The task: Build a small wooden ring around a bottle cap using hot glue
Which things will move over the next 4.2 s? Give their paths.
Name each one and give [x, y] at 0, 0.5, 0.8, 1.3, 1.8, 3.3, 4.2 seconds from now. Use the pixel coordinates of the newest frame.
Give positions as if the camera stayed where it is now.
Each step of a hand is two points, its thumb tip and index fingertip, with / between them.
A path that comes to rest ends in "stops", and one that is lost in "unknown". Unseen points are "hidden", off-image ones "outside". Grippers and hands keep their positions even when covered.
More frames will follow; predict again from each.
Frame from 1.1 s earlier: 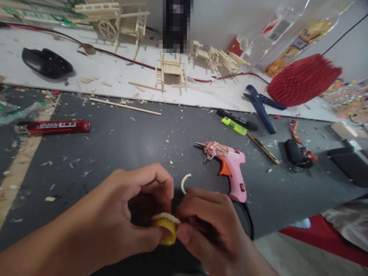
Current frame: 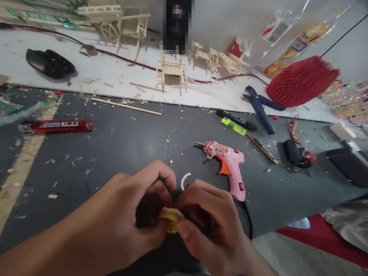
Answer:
yellow bottle cap: [171, 222] [168, 213] [169, 214] [124, 167] [107, 149] stops
curved wooden strip: [173, 212] [177, 207] [178, 209] [188, 225] [198, 226] [185, 185] [130, 116]
left hand: [164, 218]/[172, 202] [156, 206]/[163, 196] [154, 205]/[160, 213] [128, 159]/[125, 163] [167, 184]/[180, 183] [173, 193]/[179, 198] [121, 126]/[118, 125]
right hand: [175, 222]/[177, 223] [175, 221]/[176, 226] [181, 218]/[181, 231] [187, 211]/[188, 225] [189, 224]/[190, 232] [179, 198]/[176, 196] [280, 127]/[280, 134]

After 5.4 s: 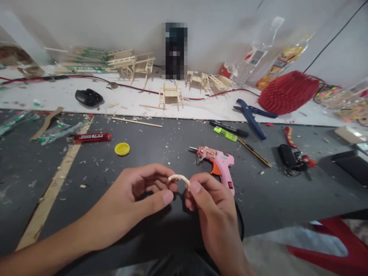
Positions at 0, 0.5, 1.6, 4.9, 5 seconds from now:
pink hot glue gun: [220, 162] [220, 162] [220, 162] [236, 175] [234, 169]
curved wooden strip: [179, 177] [169, 180] [169, 194] [171, 176] [171, 176]
left hand: [173, 191]/[177, 183] [170, 183]/[171, 187] [170, 189]/[172, 192] [169, 178]/[169, 177] [169, 177]/[169, 176]
right hand: [187, 179]/[186, 194] [174, 186]/[171, 196] [170, 193]/[167, 202] [225, 179]/[229, 199] [225, 179]/[233, 195]

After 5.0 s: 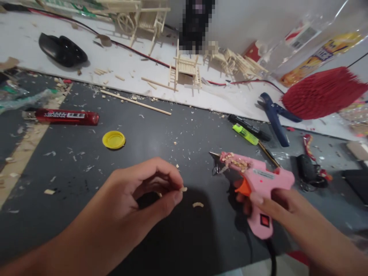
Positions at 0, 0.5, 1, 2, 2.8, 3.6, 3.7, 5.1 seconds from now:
pink hot glue gun: [258, 182] [247, 172] stops
curved wooden strip: [183, 189] [187, 199] [188, 209] [188, 203] [188, 204] [188, 203] [188, 203] [189, 216]
short curved wood fragment: [198, 204] [198, 204] [201, 211] [192, 202] [192, 203] [191, 203] [191, 202] [197, 218]
left hand: [180, 190]/[182, 191] [178, 198]/[187, 202] [186, 202]/[190, 199] [179, 207]/[185, 210] [180, 206]/[182, 211] [176, 205]/[181, 207] [177, 204]/[182, 207] [175, 207]/[181, 215]
right hand: [244, 193]/[248, 210] [208, 208]/[198, 203] [198, 212]/[203, 214] [193, 205]/[194, 204] [192, 205]/[188, 204] [190, 205]/[189, 204] [190, 205]/[188, 205] [185, 224]/[186, 216]

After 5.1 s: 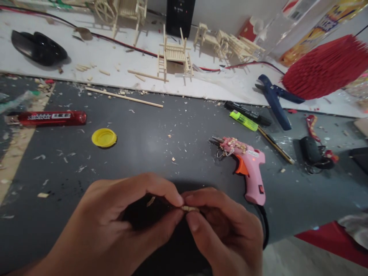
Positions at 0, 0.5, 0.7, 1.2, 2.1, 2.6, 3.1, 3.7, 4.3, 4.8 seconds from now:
curved wooden strip: [151, 201] [151, 201] [151, 201] [151, 201] [151, 201] [151, 201] hidden hidden [152, 192] [149, 189]
curved wooden strip: [186, 208] [186, 211] [185, 211] [184, 197] [179, 187] [187, 201] [184, 193] [183, 191] [182, 186] [178, 186]
short curved wood fragment: [193, 209] [191, 212] [190, 212] [192, 200] hidden hidden hidden hidden hidden hidden
left hand: [171, 201]/[177, 208] [180, 208]/[179, 216] [179, 207]/[180, 214] [170, 195]/[173, 197] [180, 194]/[180, 184] [183, 201]/[184, 203] [167, 202]/[176, 203] [169, 196]/[178, 199] [137, 175]/[156, 183] [141, 178]/[146, 189]
right hand: [183, 216]/[182, 208] [183, 216]/[182, 212] [183, 215]/[181, 211] [206, 208]/[199, 188] [186, 213]/[189, 196] [203, 206]/[196, 210] [198, 200]/[190, 203] [194, 196]/[185, 202] [194, 201]/[190, 192] [183, 185]/[175, 183]

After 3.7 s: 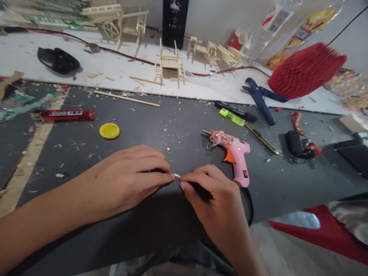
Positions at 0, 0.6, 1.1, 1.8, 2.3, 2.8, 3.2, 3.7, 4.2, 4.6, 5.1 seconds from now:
curved wooden strip: hidden [149, 172] [147, 170] [165, 172] stops
curved wooden strip: [177, 176] [175, 171] [172, 172] [187, 167] [182, 165] stops
left hand: [163, 177]/[172, 181] [137, 159]/[153, 168] [140, 162]/[144, 173] [171, 167]/[172, 166] [173, 173]/[174, 166] [175, 172]/[170, 169] [175, 173]/[173, 170] [175, 172]/[172, 168] [176, 173]/[174, 168] [175, 173]/[172, 171] [177, 173]/[173, 172]
right hand: [186, 180]/[178, 185] [186, 183]/[183, 176] [177, 171]/[170, 170] [184, 167]/[189, 161] [181, 164]/[184, 161] [180, 163]/[184, 159] [177, 164]/[183, 158] stops

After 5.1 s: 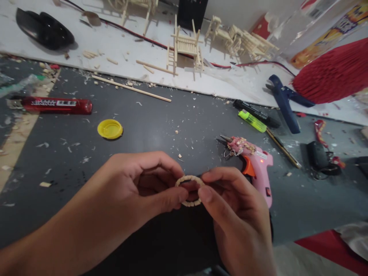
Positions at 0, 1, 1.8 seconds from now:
curved wooden strip: [202, 189] [197, 220] [186, 206]
left hand: [195, 193]/[191, 193] [197, 209]/[203, 210] [192, 192]/[193, 195]
right hand: [198, 184]/[205, 180] [185, 220]/[204, 207] [256, 177]/[254, 179]

